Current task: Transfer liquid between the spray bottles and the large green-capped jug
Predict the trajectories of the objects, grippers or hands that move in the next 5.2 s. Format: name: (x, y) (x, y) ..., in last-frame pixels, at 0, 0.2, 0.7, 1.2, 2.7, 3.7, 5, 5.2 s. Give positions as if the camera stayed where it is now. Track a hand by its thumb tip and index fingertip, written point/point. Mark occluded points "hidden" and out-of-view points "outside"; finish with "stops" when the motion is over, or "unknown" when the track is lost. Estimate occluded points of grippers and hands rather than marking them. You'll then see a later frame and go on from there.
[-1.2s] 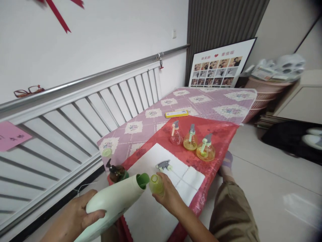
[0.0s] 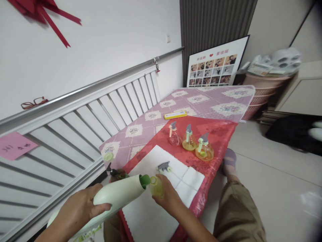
large pale jug with green spout: (104, 202) (103, 200) (103, 198) (102, 197) stops

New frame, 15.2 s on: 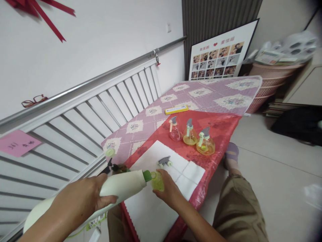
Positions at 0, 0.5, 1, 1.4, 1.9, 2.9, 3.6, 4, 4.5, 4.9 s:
large pale jug with green spout: (102, 192) (102, 192) (102, 192) (102, 193) (103, 203) (123, 181) stops
grey and green trigger spray head: (165, 161) (165, 161) (165, 161) (165, 161) (165, 161) (165, 161) (165, 161) (166, 158) (172, 133) (162, 150)
left hand: (115, 194)/(106, 190) (115, 193)/(107, 189) (114, 194)/(107, 188) (115, 195)/(105, 192) (100, 198)/(100, 194) (118, 194)/(118, 192) (122, 208)/(110, 199) (155, 216)/(147, 199) (161, 195)/(149, 177) (159, 190)/(149, 175)
right hand: (156, 191)/(157, 170) (156, 191)/(157, 170) (156, 191)/(157, 170) (156, 191)/(157, 170) (156, 190)/(157, 170) (157, 192)/(158, 167) (167, 162)/(169, 160) (168, 161)/(167, 160) (156, 142)/(159, 136) (147, 157)/(150, 149)

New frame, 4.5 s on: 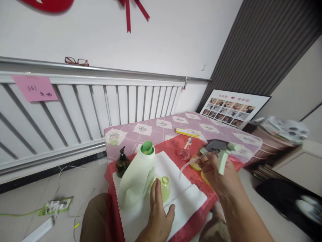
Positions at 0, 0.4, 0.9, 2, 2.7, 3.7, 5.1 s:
grey and green trigger spray head: (219, 149) (195, 160) (174, 176) (171, 182) (166, 180) (169, 182) (171, 181)
left hand: (166, 205)/(158, 181) (164, 198)/(157, 179) stops
right hand: (206, 150)/(205, 147) (184, 160)/(183, 155) (166, 176)/(165, 169) (163, 183)/(162, 176) (161, 181)/(165, 179) (167, 182)/(163, 173) (167, 185)/(162, 178)

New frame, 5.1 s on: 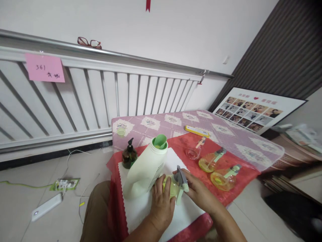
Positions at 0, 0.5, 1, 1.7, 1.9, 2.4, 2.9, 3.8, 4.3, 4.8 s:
grey and green trigger spray head: (182, 181) (183, 183) (183, 182) (184, 182) (183, 182) (178, 179) (176, 178) (177, 179) (178, 180) (180, 181)
right hand: (177, 185)/(173, 177) (175, 183)/(173, 179) (173, 182)/(172, 172) (175, 184)/(172, 172) (174, 184)/(172, 175) (172, 181)/(173, 175) (170, 178)/(174, 177) (178, 181)/(176, 180) stops

